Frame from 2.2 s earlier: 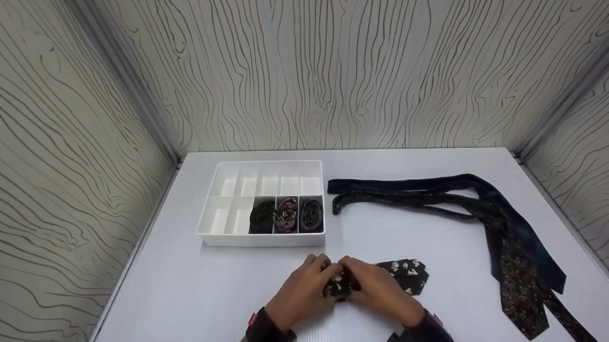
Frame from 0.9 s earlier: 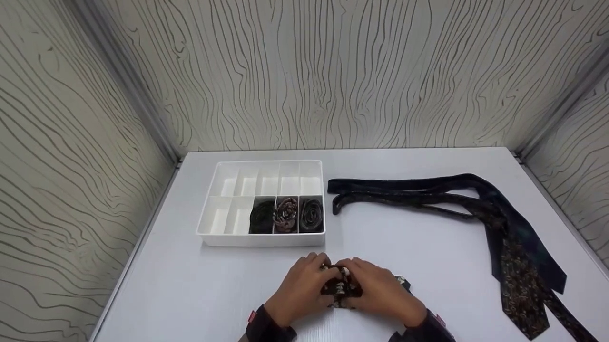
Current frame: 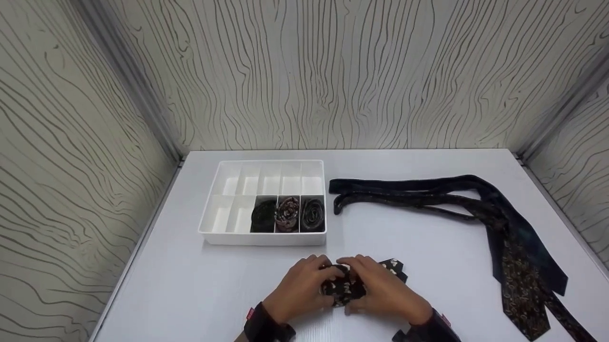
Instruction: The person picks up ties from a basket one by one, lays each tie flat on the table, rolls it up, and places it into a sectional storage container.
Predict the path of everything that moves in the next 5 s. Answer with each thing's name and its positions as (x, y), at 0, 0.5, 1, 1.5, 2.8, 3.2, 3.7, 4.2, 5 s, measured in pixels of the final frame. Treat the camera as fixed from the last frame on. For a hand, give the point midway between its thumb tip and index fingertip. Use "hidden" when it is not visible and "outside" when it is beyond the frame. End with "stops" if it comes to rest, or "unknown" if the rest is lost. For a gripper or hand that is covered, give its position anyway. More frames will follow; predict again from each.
black tie with white floral print: (344, 286) (344, 287) (343, 286) (345, 285) (345, 289) (346, 290) (340, 282) (337, 273) (330, 264)
left hand: (348, 294) (351, 295) (351, 292) (353, 292) (352, 296) (357, 294) (341, 273) (344, 270) (340, 266)
right hand: (350, 290) (349, 291) (351, 288) (351, 290) (349, 294) (352, 295) (356, 286) (349, 282) (345, 267)

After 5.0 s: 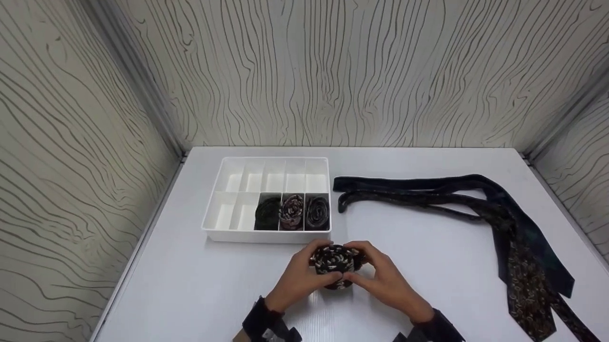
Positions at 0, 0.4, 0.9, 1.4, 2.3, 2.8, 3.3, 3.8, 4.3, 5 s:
black tie with white floral print: (335, 263) (321, 247) (292, 189) (275, 172) (274, 170) (274, 173) stops
brown patterned tie: (501, 218) (501, 218) (501, 218) (501, 218) (501, 218) (501, 218) (501, 218) (501, 218) (472, 222) (458, 237)
left hand: (345, 265) (332, 249) (299, 197) (280, 178) (281, 179) (280, 183) (282, 187) (286, 191) (327, 246) (337, 283)
right hand: (350, 267) (353, 239) (333, 228) (333, 229) (332, 230) (332, 230) (339, 226) (380, 210) (371, 236) (358, 281)

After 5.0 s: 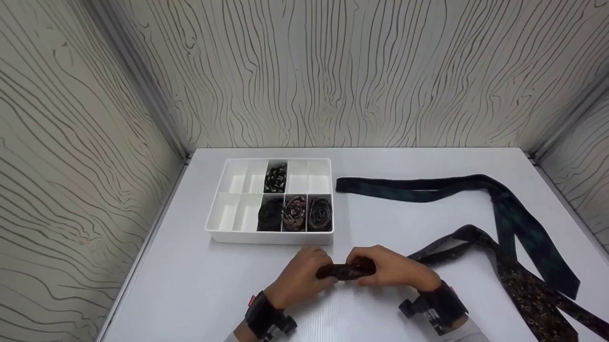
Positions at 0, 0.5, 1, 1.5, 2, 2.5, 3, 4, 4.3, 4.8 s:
brown patterned tie: (462, 238) (418, 255) (399, 261) (380, 275) (376, 271) (371, 271) (369, 273) (358, 271) stops
left hand: (340, 284) (294, 265) (262, 254) (239, 250) (226, 252) (220, 252) (221, 252) (236, 252) (247, 255) (256, 257)
right hand: (361, 283) (440, 253) (477, 270) (478, 291) (489, 285) (476, 307) (482, 280) (371, 284) stops

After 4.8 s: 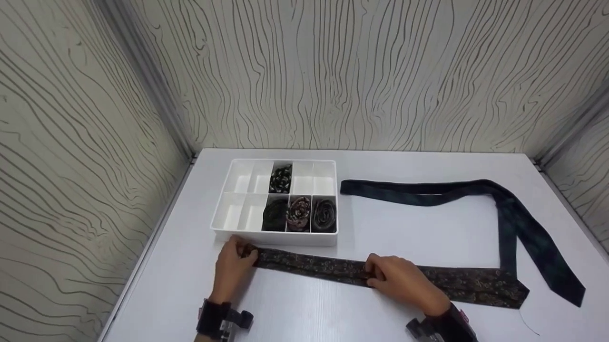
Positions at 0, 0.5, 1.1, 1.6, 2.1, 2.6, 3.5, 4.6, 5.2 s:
brown patterned tie: (362, 273) (398, 268) (377, 266) (373, 265) (369, 265) (364, 265) (361, 269) (301, 274) (306, 273)
left hand: (260, 257) (273, 268) (288, 271) (273, 268) (283, 270) (289, 272) (296, 277) (308, 284) (314, 284)
right hand: (374, 285) (356, 278) (290, 276) (290, 275) (286, 273) (287, 271) (302, 279) (313, 283) (318, 282)

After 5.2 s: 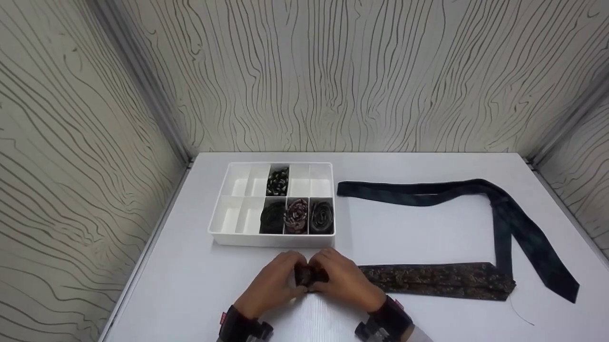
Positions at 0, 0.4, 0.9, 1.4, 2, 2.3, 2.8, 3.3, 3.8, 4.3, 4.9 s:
brown patterned tie: (304, 276) (311, 277) (315, 279) (319, 280) (323, 281) (327, 282) (329, 283) (331, 285) (336, 285) (338, 285) (343, 288)
left hand: (313, 286) (319, 287) (321, 286) (324, 289) (330, 291) (334, 293) (337, 294) (337, 294) (343, 294) (345, 295) (350, 298)
right hand: (317, 284) (320, 285) (325, 286) (329, 289) (332, 291) (336, 292) (338, 293) (340, 297) (344, 296) (346, 295) (350, 299)

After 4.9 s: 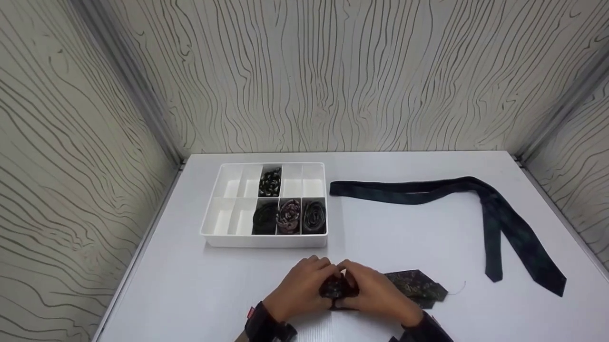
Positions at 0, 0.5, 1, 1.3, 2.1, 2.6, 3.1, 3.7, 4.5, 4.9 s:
right hand: (343, 298) (350, 296) (359, 284) (352, 293) (347, 292) (348, 296) stops

